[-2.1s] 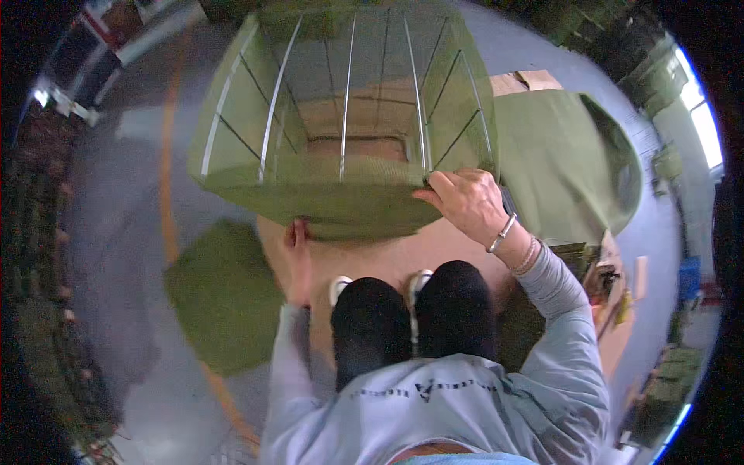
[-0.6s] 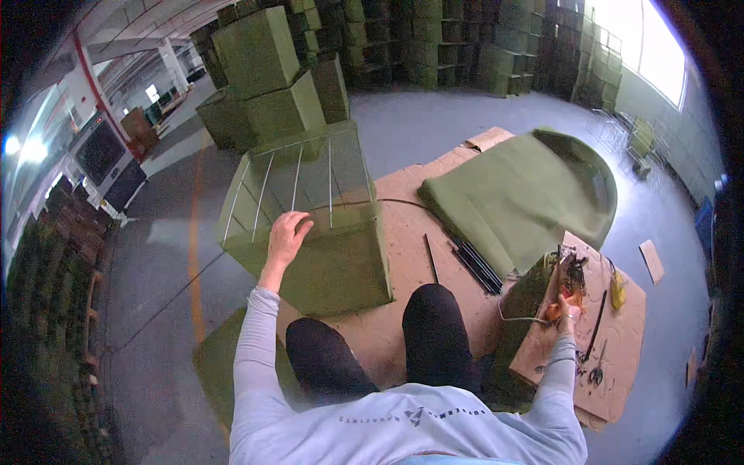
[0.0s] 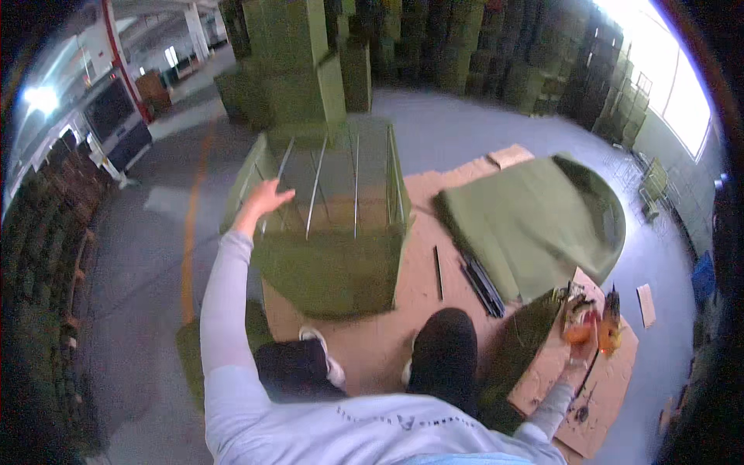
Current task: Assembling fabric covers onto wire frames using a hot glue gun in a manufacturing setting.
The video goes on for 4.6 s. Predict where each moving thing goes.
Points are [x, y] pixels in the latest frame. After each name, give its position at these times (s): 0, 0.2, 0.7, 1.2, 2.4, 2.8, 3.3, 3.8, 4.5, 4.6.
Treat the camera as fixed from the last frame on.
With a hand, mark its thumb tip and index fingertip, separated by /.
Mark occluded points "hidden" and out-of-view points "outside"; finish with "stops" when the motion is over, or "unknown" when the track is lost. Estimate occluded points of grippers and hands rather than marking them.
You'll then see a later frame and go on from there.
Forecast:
wire frame with green mesh cover: [323, 215] [327, 210] [333, 215] [342, 214] [315, 296] [322, 291] [332, 285] [338, 296] stops
orange hot glue gun: [598, 325] [578, 276] [495, 226] [513, 252] [403, 367] [411, 373] [421, 371] [425, 363] stops
left hand: [294, 193]/[275, 180] [294, 182]/[277, 174] [279, 174]/[285, 180] [286, 170]/[293, 173] [262, 274]/[273, 273] [272, 286]/[282, 283] [289, 277]/[300, 275] [295, 265]/[306, 263] stops
right hand: [594, 326]/[588, 319] [571, 281]/[574, 271] [492, 252]/[488, 234] [513, 281]/[506, 257] [400, 397]/[402, 382] [407, 401]/[406, 384] [416, 397]/[417, 384] [419, 391]/[419, 380] [421, 390]/[426, 380] [422, 389]/[426, 380]

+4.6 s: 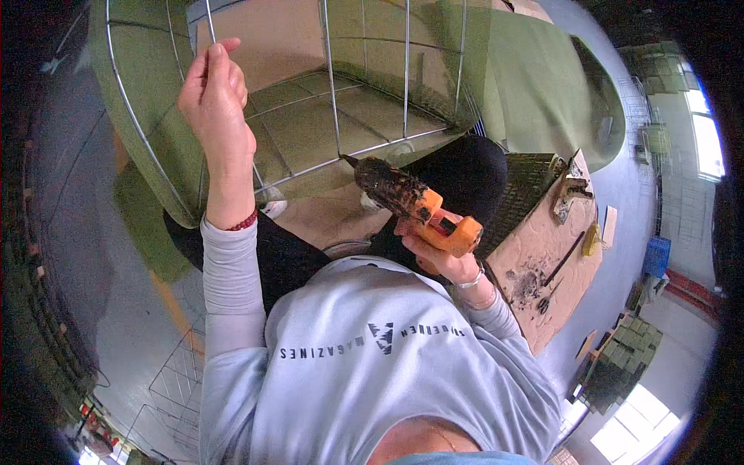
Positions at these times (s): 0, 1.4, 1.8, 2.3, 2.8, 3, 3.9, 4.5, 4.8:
wire frame with green mesh cover: [291, 88] [292, 81] [294, 78] [293, 77] [291, 78] [290, 76] [296, 74] stops
orange hot glue gun: [414, 202] [425, 200] [437, 199] [438, 198] [447, 196] [451, 193] [467, 189] [478, 187] [475, 187]
left hand: [220, 44]/[239, 40] [228, 31]/[244, 24] [227, 27]/[243, 21] [222, 25]/[238, 20] [215, 30]/[228, 24] [211, 32]/[226, 26] [212, 32]/[228, 23] [214, 29]/[227, 21] [217, 28]/[229, 20]
right hand: [404, 242]/[410, 228] [410, 235]/[414, 221] [420, 232]/[423, 222] [422, 231]/[424, 218] [428, 231]/[430, 217] [432, 226]/[435, 212] [446, 218]/[450, 204] [455, 216]/[459, 202] [452, 213]/[455, 202]

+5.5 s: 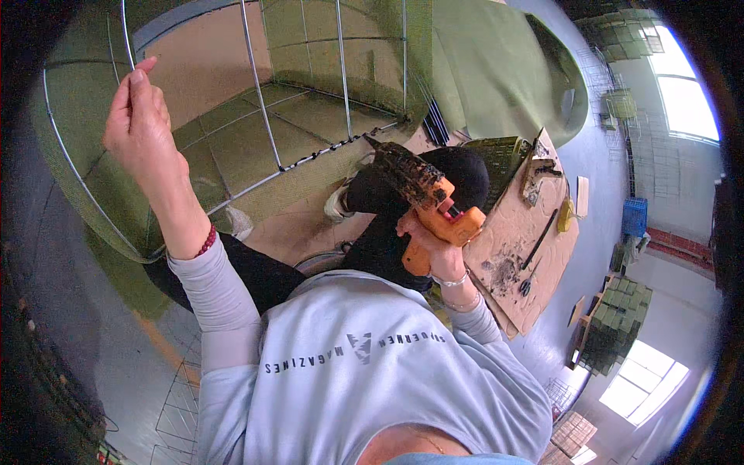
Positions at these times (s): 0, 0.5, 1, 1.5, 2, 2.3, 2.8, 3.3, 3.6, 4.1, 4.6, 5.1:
orange hot glue gun: [425, 191] [410, 199] [397, 208] [410, 203] [444, 184] [451, 179] [448, 181] [458, 169] [463, 165] [468, 160] [469, 155] [475, 146]
right hand: [411, 224]/[412, 212] [390, 239]/[392, 220] [376, 248]/[376, 233] [388, 243]/[390, 227] [422, 212]/[426, 204] [429, 207]/[433, 199] [425, 213]/[430, 201] [441, 200]/[446, 184] [445, 196]/[452, 178] [453, 192]/[458, 180] [453, 190]/[462, 179] [459, 180]/[467, 171]

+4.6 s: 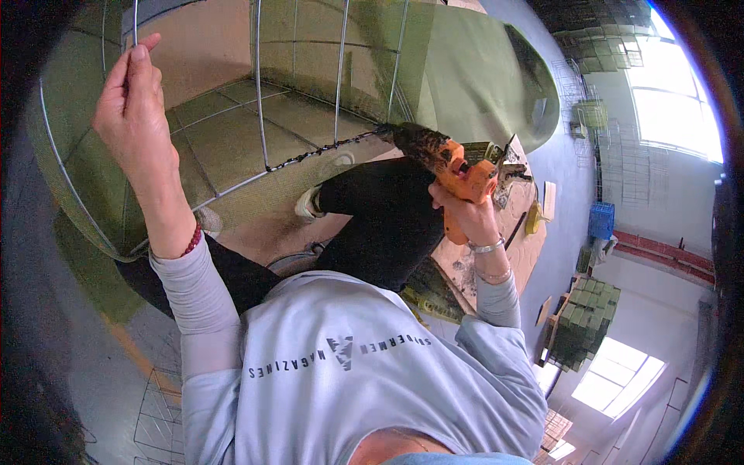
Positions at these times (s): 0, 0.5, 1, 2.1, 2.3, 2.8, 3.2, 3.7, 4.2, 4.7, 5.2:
orange hot glue gun: [448, 158] [454, 149] [455, 143] [459, 136] [457, 133] [461, 119] [464, 111] [463, 100] [468, 92] [468, 90] [470, 85]
right hand: [431, 191]/[439, 181] [437, 182]/[444, 173] [437, 174]/[447, 167] [443, 169]/[451, 158] [440, 166]/[448, 156] [444, 152]/[452, 145] [446, 144]/[454, 134] [445, 135]/[453, 122] [446, 127]/[454, 117] [453, 123]/[456, 112] [452, 120]/[457, 109]

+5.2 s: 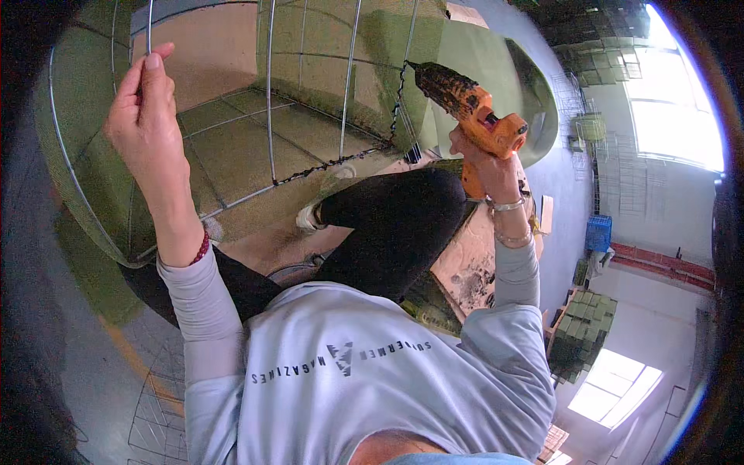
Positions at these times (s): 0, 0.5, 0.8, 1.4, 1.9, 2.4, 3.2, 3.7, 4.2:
wire frame with green mesh cover: [239, 106] [240, 104] [241, 102] [241, 95] [242, 87] [240, 82] [241, 73] stops
orange hot glue gun: [473, 105] [475, 97] [477, 94] [479, 80] [479, 73] [481, 64] [482, 51] [483, 45] [486, 40]
right hand: [455, 138]/[460, 127] [456, 130]/[461, 122] [455, 126]/[463, 119] [458, 112]/[464, 108] [458, 105]/[464, 100] [460, 94]/[466, 93] [461, 80]/[468, 81] [459, 75]/[466, 74] [461, 68]/[470, 62]

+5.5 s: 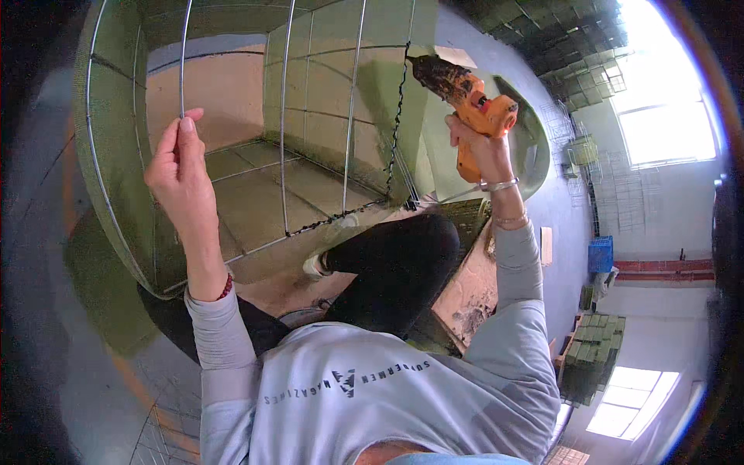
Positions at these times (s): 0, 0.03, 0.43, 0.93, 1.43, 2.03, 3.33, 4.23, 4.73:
wire frame with green mesh cover: [256, 131] [256, 132] [256, 132] [256, 132] [256, 132] [256, 132] [257, 122] [255, 109] [254, 109]
orange hot glue gun: [467, 91] [466, 91] [467, 93] [464, 117] [463, 127] [462, 127] [464, 132] [469, 81] [471, 72]
right hand: [448, 119]/[454, 117] [447, 121]/[454, 119] [448, 122]/[452, 121] [447, 146]/[452, 142] [446, 156]/[451, 151] [449, 155]/[451, 146] [450, 158]/[453, 152] [450, 103]/[455, 102] [451, 94]/[459, 96]

